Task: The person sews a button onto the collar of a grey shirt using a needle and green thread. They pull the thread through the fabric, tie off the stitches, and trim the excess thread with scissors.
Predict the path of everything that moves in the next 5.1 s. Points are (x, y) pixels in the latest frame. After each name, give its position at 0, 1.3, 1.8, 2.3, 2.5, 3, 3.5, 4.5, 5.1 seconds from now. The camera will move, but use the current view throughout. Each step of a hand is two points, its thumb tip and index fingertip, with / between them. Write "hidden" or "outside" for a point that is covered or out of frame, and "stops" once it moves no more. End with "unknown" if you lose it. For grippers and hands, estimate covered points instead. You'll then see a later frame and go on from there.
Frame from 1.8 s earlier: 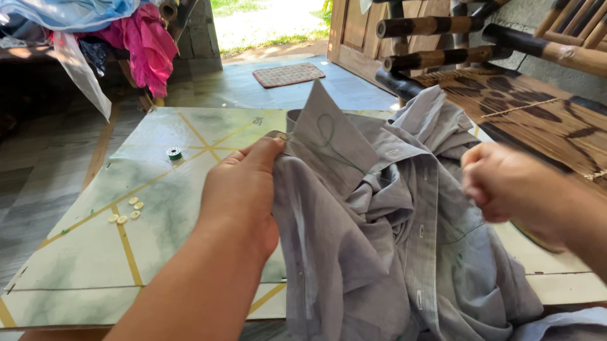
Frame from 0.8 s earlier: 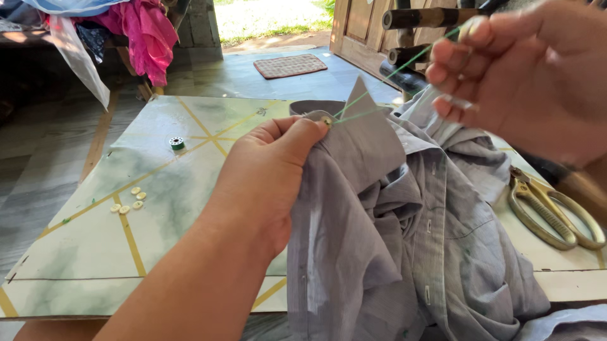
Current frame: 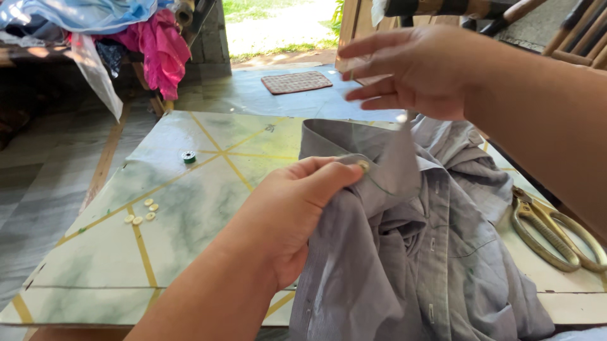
grey shirt: (413, 237) (406, 233) (406, 255) (411, 247) (405, 249) (399, 243) (401, 233) (393, 256) (405, 248)
needle with green thread: hidden hidden (369, 156) (372, 163) (363, 167) (398, 181) (480, 145) (363, 172) (384, 164)
cream button with green stitches: (363, 166) (313, 145) (362, 156) (362, 159) (357, 164) (341, 160) (285, 138) hidden (374, 164)
left hand: (351, 170)/(356, 170) (311, 142)/(303, 147) (348, 158)/(353, 155) (349, 165)/(351, 166) (350, 167)/(354, 168) (330, 164)/(337, 162) (277, 144)/(280, 144) (344, 167)/(349, 177) (368, 167)/(374, 174)
right hand: (362, 64)/(347, 57) (439, 165)/(447, 140) (378, 160)/(384, 153) (393, 170)/(389, 167) (384, 175)/(382, 172) (423, 186)/(412, 181) (497, 146)/(490, 146) (380, 183)/(384, 177) (410, 164)/(390, 173)

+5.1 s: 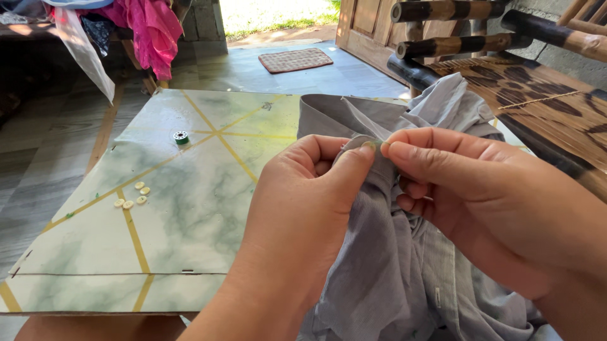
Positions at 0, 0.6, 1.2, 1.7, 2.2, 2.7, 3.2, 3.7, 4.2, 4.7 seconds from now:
grey shirt: (403, 232) (404, 231) (407, 220) (400, 217) (403, 222) (393, 219) (401, 223) (416, 221) (409, 235) (409, 248)
needle with green thread: (381, 145) (367, 190) hidden hidden (512, 155) (500, 146) (487, 137) (473, 126) (380, 154) (379, 142)
cream button with green stitches: (370, 145) (322, 135) (291, 126) (282, 128) (280, 134) (265, 132) (304, 130) (352, 111) (346, 132) (363, 135)
left hand: (364, 148)/(370, 156) (321, 137)/(317, 141) (288, 126)/(295, 130) (280, 128)/(283, 129) (276, 135)/(278, 140) (258, 138)/(262, 140) (295, 135)/(304, 139) (335, 122)/(340, 124) (331, 143)/(338, 136) (348, 145)/(356, 139)
right hand: (409, 144)/(388, 154) (395, 193)/(387, 191) (455, 192)/(448, 169) (468, 187)/(457, 187) (519, 153)/(516, 152) (450, 216)/(440, 213) (425, 239)/(431, 241) (507, 131)/(491, 121) (419, 142)/(399, 153) (416, 144)/(390, 161)

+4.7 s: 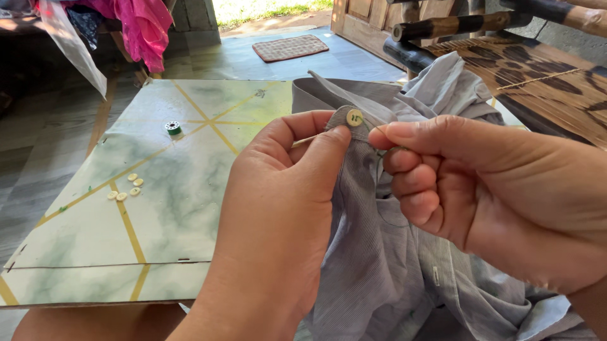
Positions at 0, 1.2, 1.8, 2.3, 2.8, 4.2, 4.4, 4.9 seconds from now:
grey shirt: (403, 232) (402, 228) (405, 240) (408, 226) (405, 205) (404, 204) (408, 204) (406, 216)
needle with green thread: (371, 125) (375, 131) (373, 143) hidden hidden (528, 85) (496, 97) (376, 144)
cream button with green stitches: (354, 117) (367, 121) (370, 132) (379, 135) (348, 125) (322, 126) (328, 126) (369, 160)
left hand: (338, 128)/(347, 122) (360, 129)/(357, 127) (362, 139)/(358, 130) (373, 144)/(369, 135) (336, 132)/(337, 125) (304, 127)/(312, 123) (313, 130)/(317, 125) (360, 158)/(364, 151)
right hand: (409, 125)/(384, 145) (408, 135)/(384, 148) (405, 145)/(386, 158) (426, 105)/(416, 129) (431, 34)/(397, 76) (539, 86)/(521, 91) (510, 86)/(512, 91) (391, 163)/(369, 167)

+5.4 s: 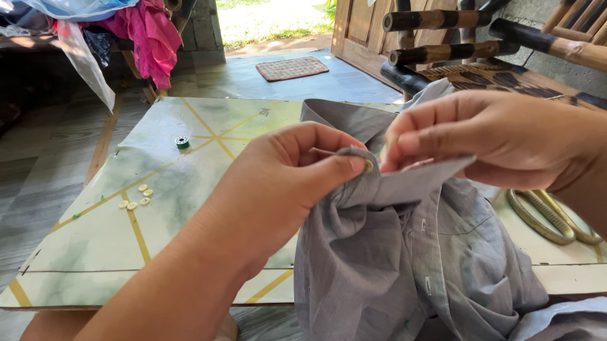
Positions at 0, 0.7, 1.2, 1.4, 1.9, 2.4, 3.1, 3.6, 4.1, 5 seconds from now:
needle with green thread: (387, 152) (460, 77) (531, 93) (557, 99) (555, 100) (551, 100) hidden hidden hidden (385, 168)
cream button with green stitches: (367, 166) (363, 153) (361, 153) (364, 152) (375, 165) (360, 156) (366, 158) (370, 161) (355, 142) hidden
left hand: (357, 161)/(363, 158) (350, 148)/(353, 152) (347, 145)/(351, 151) (350, 145)/(355, 149) (362, 156)/(366, 161) (349, 145)/(356, 150) (359, 139)/(366, 148) (356, 151)/(360, 158) (344, 137)/(318, 172) (339, 154)/(326, 153)
right hand: (409, 144)/(396, 159) (480, 67)/(471, 75) (527, 127)/(517, 128) (499, 110)/(503, 114) (405, 152)/(401, 159) (445, 107)/(434, 123) (414, 131)/(402, 143) (428, 115)/(419, 123) (379, 147)/(381, 146) (407, 171)/(404, 169)

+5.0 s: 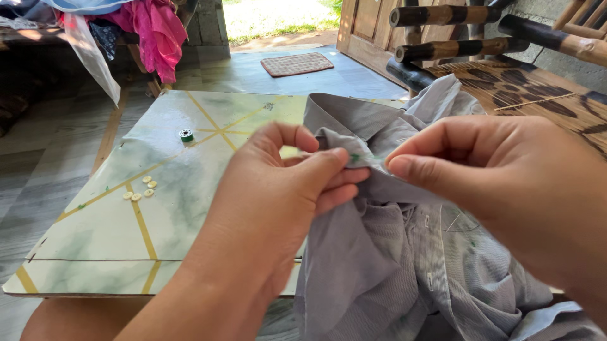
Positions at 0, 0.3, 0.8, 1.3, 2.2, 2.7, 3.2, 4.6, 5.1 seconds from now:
grey shirt: (413, 227) (413, 223) (393, 213) (399, 207) (404, 215) (396, 215) (395, 217) (412, 225) (422, 212)
needle with green thread: (385, 163) (379, 148) (486, 133) (453, 105) (510, 93) (596, 126) hidden (404, 128) (410, 124)
left hand: (338, 148)/(325, 147) (365, 168)/(363, 170) (232, 134)/(236, 141) (306, 97)/(288, 133) (324, 126)/(309, 135) (280, 149)/(272, 163) (269, 158)/(265, 174) (357, 125)/(351, 102) (376, 125)/(369, 100)
right hand: (407, 166)/(405, 164) (400, 139)/(396, 149) (490, 138)/(490, 142) (463, 106)/(458, 113) (538, 88)/(519, 109) outside outside (424, 131)/(421, 115) (432, 128)/(427, 115)

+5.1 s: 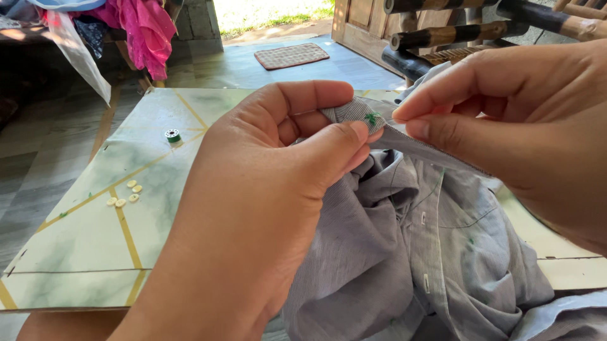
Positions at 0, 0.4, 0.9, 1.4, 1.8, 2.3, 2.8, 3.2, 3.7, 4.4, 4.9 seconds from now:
needle with green thread: (396, 122) (393, 122) (397, 124) (404, 120) (410, 115) (410, 118) (403, 128) (397, 136) (411, 125) (405, 126) (400, 143)
left hand: (355, 127)/(350, 99) (369, 131)/(359, 101) (373, 127)/(364, 98) (376, 127)/(375, 98) (380, 127)/(375, 100) (381, 130)/(378, 101) (377, 140)/(368, 109) (368, 140)/(366, 113) (371, 137)/(371, 110) (376, 137)/(372, 109) (374, 149)/(369, 124)
right hand: (418, 126)/(413, 112) (422, 127)/(417, 115) (426, 133)/(414, 120) (429, 128)/(418, 113) (438, 125)/(425, 110) (440, 120)/(427, 110) (435, 125)/(422, 122) (431, 139)/(419, 129) (449, 129)/(437, 117) (440, 122)/(423, 118) (430, 147)/(414, 137)

